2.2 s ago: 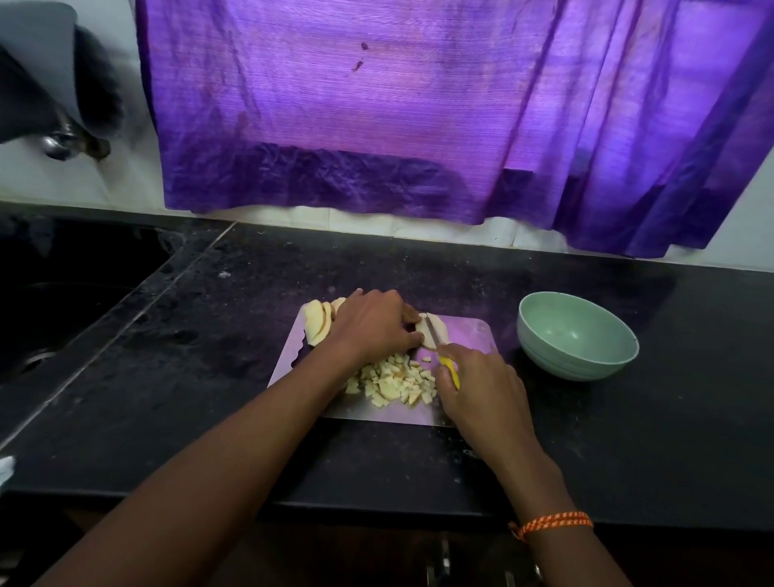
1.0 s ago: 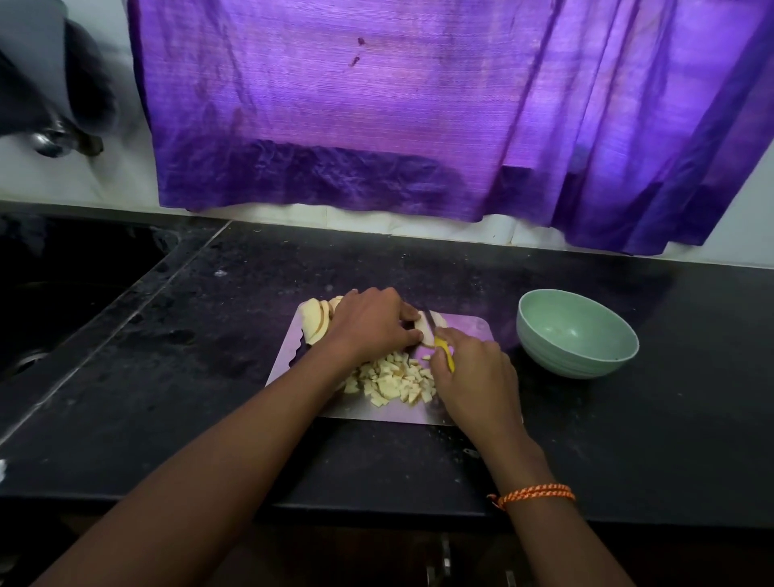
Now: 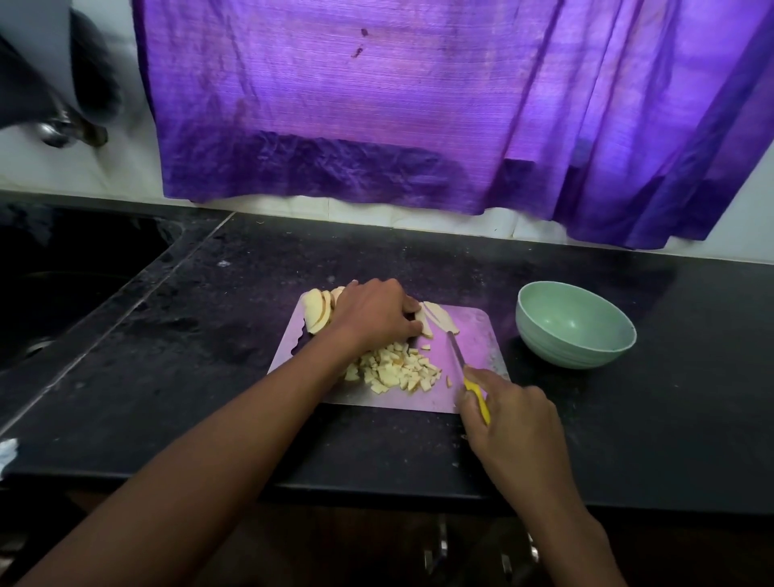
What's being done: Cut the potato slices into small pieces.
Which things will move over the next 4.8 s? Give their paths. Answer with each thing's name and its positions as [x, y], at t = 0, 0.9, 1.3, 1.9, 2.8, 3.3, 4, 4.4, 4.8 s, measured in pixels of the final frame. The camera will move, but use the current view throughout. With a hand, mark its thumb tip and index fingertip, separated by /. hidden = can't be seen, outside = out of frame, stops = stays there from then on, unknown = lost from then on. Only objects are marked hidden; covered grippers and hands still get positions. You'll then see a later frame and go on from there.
small knife with yellow handle: [468, 382] [441, 331] [434, 336] [456, 376] [440, 330] [434, 334] [462, 380] [444, 349] [467, 333]
left hand: [421, 318]/[413, 302] [418, 306]/[414, 297] [423, 310]/[417, 299] [422, 311]/[413, 297] [422, 311]/[414, 299] [423, 309]/[416, 299] [421, 312]/[411, 302] [422, 308]/[414, 298] [414, 300]/[409, 302]
right hand: [463, 387]/[462, 362] [437, 332]/[439, 309] [431, 335]/[430, 317] [452, 380]/[448, 356] [439, 330]/[439, 311] [431, 332]/[432, 315] [459, 387]/[457, 357] [442, 351]/[440, 334] [468, 335]/[467, 314]

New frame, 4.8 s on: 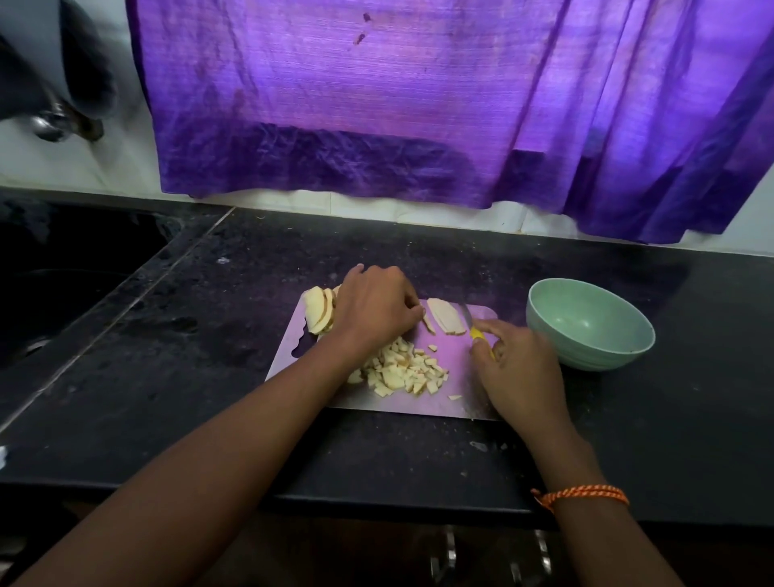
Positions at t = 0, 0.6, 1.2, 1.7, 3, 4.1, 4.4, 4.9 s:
small knife with yellow handle: [475, 333] [483, 331] [472, 336] [479, 331] [469, 336] [474, 359] [480, 373] [463, 339]
left hand: [420, 298]/[413, 300] [429, 309]/[432, 306] [432, 310]/[436, 304] [428, 314]/[449, 299] [445, 314]/[433, 296] stops
right hand: [476, 335]/[475, 313] [485, 333]/[488, 309] [475, 339]/[472, 321] [481, 334]/[480, 312] [473, 340]/[469, 324] [471, 363]/[465, 335] [481, 381]/[474, 347] [471, 340]/[469, 328]

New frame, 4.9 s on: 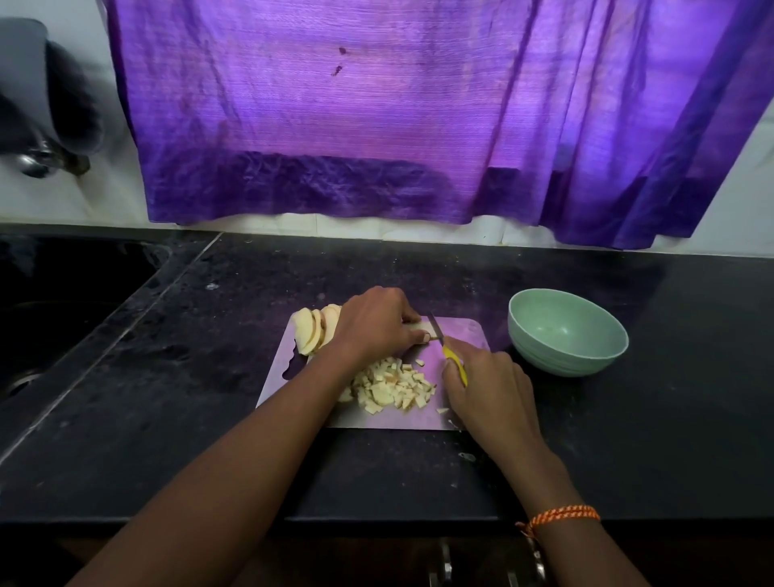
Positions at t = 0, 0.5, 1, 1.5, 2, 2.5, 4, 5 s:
small knife with yellow handle: [447, 352] [451, 367] [457, 351] [440, 355] [451, 374] [440, 352] [444, 349] [440, 363]
left hand: [428, 326]/[415, 312] [430, 324]/[414, 314] [423, 323]/[410, 307] [421, 325]/[406, 316] [424, 323]/[407, 316] [419, 325]/[406, 310] [414, 325]/[404, 310] [412, 325]/[403, 315]
right hand: [456, 353]/[454, 341] [450, 367]/[443, 338] [458, 361]/[454, 334] [442, 355]/[434, 335] [448, 376]/[442, 349] [443, 359]/[435, 332] [445, 357]/[440, 330] [438, 365]/[435, 349]

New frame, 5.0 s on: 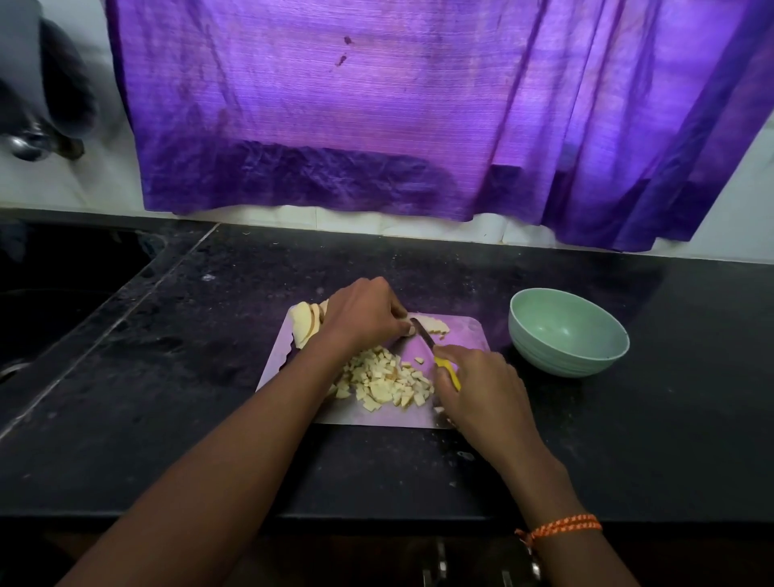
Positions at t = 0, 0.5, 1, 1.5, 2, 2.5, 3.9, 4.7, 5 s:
small knife with yellow handle: [440, 361] [444, 348] [428, 352] [449, 375] [426, 350] [428, 356] [450, 381] [469, 355] [475, 352]
potato slice: [427, 324] [418, 324] [423, 324] [424, 324] [420, 324] [423, 324] [422, 324] [423, 333] [414, 339]
left hand: [412, 321]/[402, 312] [398, 312]/[396, 308] [402, 320]/[393, 315] [409, 319]/[391, 315] [392, 313]/[388, 312] [405, 317]/[389, 315] [398, 317]/[389, 316] [403, 310]/[422, 314] [395, 306]/[414, 317]
right hand: [438, 363]/[435, 346] [444, 357]/[441, 330] [426, 352]/[422, 328] [450, 379]/[441, 352] [428, 356]/[423, 331] [426, 357]/[422, 338] [453, 387]/[441, 356] [476, 359]/[470, 343] [480, 357]/[474, 344]

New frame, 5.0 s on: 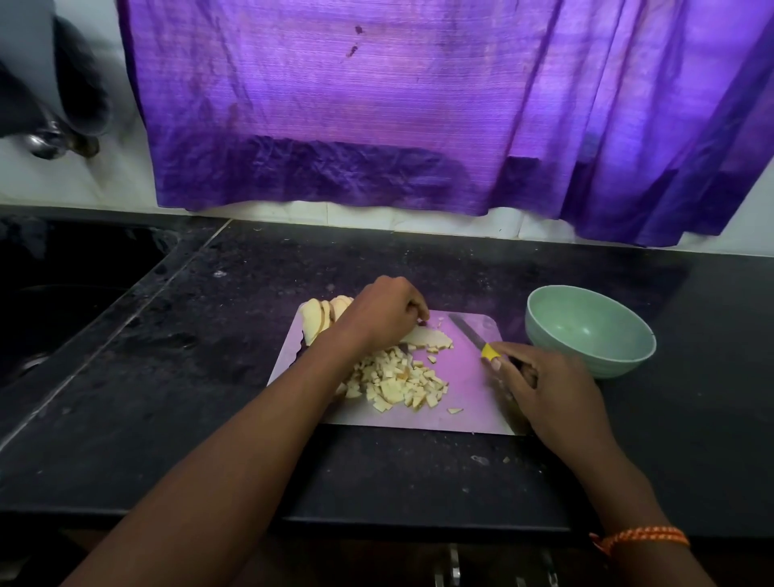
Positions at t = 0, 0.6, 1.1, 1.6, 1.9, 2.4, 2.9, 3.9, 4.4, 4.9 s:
small knife with yellow handle: [490, 352] [462, 363] [449, 357] [479, 345] [477, 347] [465, 340] [463, 345] [494, 337] [471, 344] [460, 339]
potato slice: hidden hidden hidden hidden hidden hidden hidden [415, 321] [419, 327] [432, 331]
left hand: [407, 303]/[426, 315] [394, 303]/[420, 317] [415, 324]/[422, 335] [395, 313]/[401, 311] [387, 320]/[399, 307] [333, 282]/[351, 281] [317, 297]/[317, 293] [416, 302]/[418, 278] [420, 318]/[419, 302] [432, 331]/[423, 307]
right hand: [496, 357]/[489, 343] [476, 370]/[464, 353] [471, 360]/[456, 347] [520, 336]/[503, 330] [517, 338]/[501, 332] [498, 343]/[479, 328] [499, 344]/[479, 331] [528, 340]/[509, 332] [477, 364]/[471, 346] [466, 352]/[459, 326]

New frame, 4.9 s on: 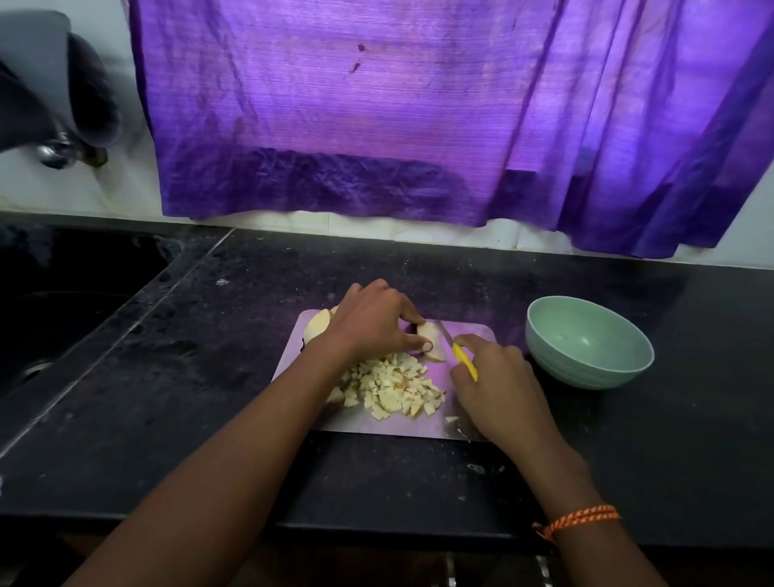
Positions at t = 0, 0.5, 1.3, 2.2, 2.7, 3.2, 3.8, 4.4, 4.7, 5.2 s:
small knife with yellow handle: [457, 349] [451, 354] [479, 403] [447, 359] [484, 409] [448, 350] [446, 372] [461, 387] [443, 347] [440, 347]
right hand: [463, 361]/[457, 335] [453, 357]/[451, 333] [473, 410]/[470, 376] [443, 358]/[441, 340] [475, 410]/[475, 378] [449, 357]/[446, 329] [442, 371]/[438, 352] [457, 392]/[456, 362] [435, 349]/[436, 328] [435, 349]/[438, 329]

